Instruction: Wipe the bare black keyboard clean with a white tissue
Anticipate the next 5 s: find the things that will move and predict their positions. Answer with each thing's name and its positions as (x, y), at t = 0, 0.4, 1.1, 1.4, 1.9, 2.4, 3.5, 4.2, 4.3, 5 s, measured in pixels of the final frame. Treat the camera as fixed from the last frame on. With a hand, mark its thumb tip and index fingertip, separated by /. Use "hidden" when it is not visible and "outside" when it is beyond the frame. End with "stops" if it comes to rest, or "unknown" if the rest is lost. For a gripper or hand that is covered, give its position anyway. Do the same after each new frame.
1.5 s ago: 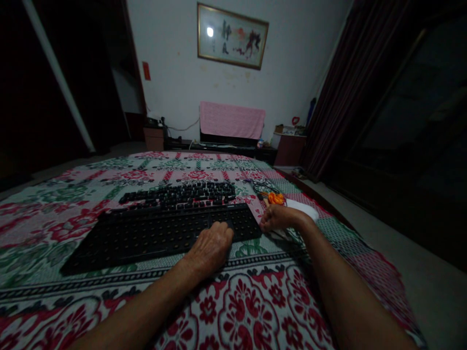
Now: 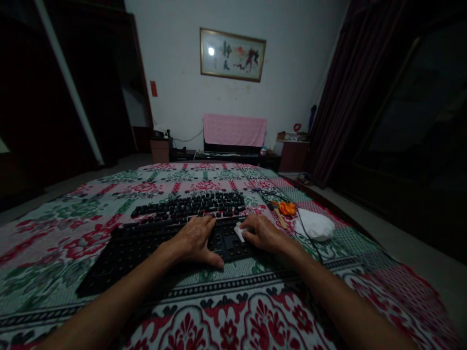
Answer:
small crumpled white tissue: (239, 232) (228, 220) (222, 221) (229, 219) (224, 222) (231, 219) (233, 226) (234, 227) (229, 226) (235, 228)
right hand: (245, 232)/(240, 230) (232, 220)/(228, 219) (227, 221)/(224, 221) (234, 221)/(232, 221) (228, 223)/(226, 223) (234, 220)/(232, 219) (236, 226)/(237, 229) (237, 227)/(236, 228) (233, 228)/(231, 227) (238, 229)/(236, 231)

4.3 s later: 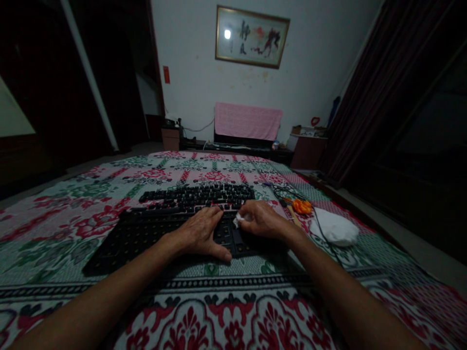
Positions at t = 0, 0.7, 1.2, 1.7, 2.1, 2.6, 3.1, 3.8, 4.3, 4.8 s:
small crumpled white tissue: (238, 220) (244, 222) (244, 221) (238, 224) (242, 217) (243, 224) (244, 228) (242, 235) (245, 236) (258, 228)
right hand: (243, 222)/(240, 220) (248, 224)/(246, 226) (249, 224)/(247, 227) (243, 225)/(238, 225) (247, 220)/(242, 218) (249, 227)/(244, 227) (251, 231)/(244, 229) (249, 238)/(243, 237) (252, 241)/(247, 242) (259, 233)/(256, 233)

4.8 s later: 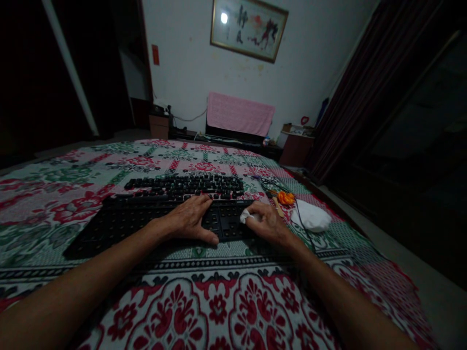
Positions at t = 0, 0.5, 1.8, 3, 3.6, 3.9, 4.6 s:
small crumpled white tissue: (245, 216) (235, 223) (239, 223) (238, 227) (246, 225) (238, 226) (240, 224)
right hand: (245, 220)/(243, 220) (239, 229)/(235, 230) (245, 230)/(243, 234) (246, 231)/(245, 234) (250, 228)/(246, 230) (247, 233)/(243, 235) (247, 232)/(246, 236)

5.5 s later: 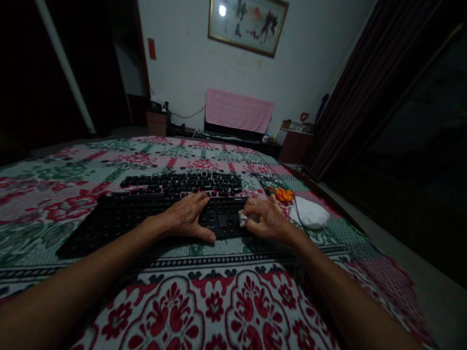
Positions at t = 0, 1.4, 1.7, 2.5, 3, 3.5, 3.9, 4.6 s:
small crumpled white tissue: (242, 219) (225, 199) (202, 196) (202, 207) (216, 198) (207, 198) (201, 199) (192, 191)
left hand: (212, 239)/(211, 199) (228, 209)/(231, 203) (204, 199)/(206, 198) (200, 210)/(202, 208) (210, 197)/(213, 197) (201, 197)/(204, 198) (196, 196)/(199, 198) (190, 190)/(189, 192)
right hand: (249, 219)/(246, 221) (229, 204)/(229, 205) (231, 217)/(224, 209) (218, 212)/(218, 203) stops

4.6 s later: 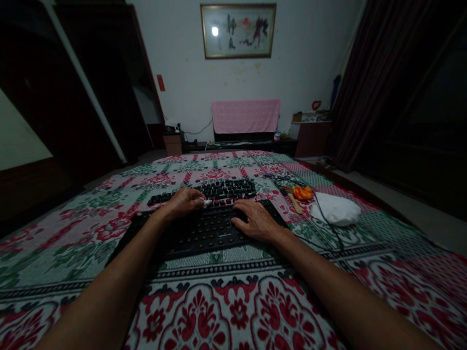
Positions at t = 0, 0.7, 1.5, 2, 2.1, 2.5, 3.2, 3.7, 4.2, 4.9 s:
small crumpled white tissue: (207, 202) (212, 210) (216, 208) (223, 208) (221, 208) (225, 209) (226, 214) (227, 214) (219, 217) (226, 217)
left hand: (204, 201)/(205, 203) (208, 209)/(210, 209) (213, 207)/(215, 207) (219, 207)/(218, 210) (218, 206)/(217, 210) (217, 208)/(222, 209) (217, 213)/(221, 218) (220, 212)/(225, 214) (211, 216)/(218, 219) (220, 215)/(222, 221)

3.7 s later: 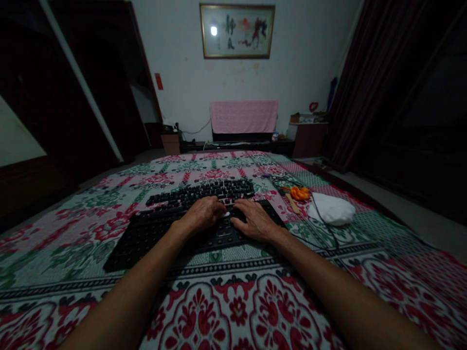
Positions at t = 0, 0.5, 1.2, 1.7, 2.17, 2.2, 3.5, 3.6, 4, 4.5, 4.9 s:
small crumpled white tissue: (226, 214) (218, 217) (225, 217) (225, 214) (226, 211) (228, 212) (214, 215) stops
left hand: (219, 212)/(224, 213) (210, 215)/(217, 219) (219, 215)/(221, 221) (222, 213)/(223, 213) (221, 211)/(223, 211) (222, 212)/(224, 212) (207, 217)/(211, 216) stops

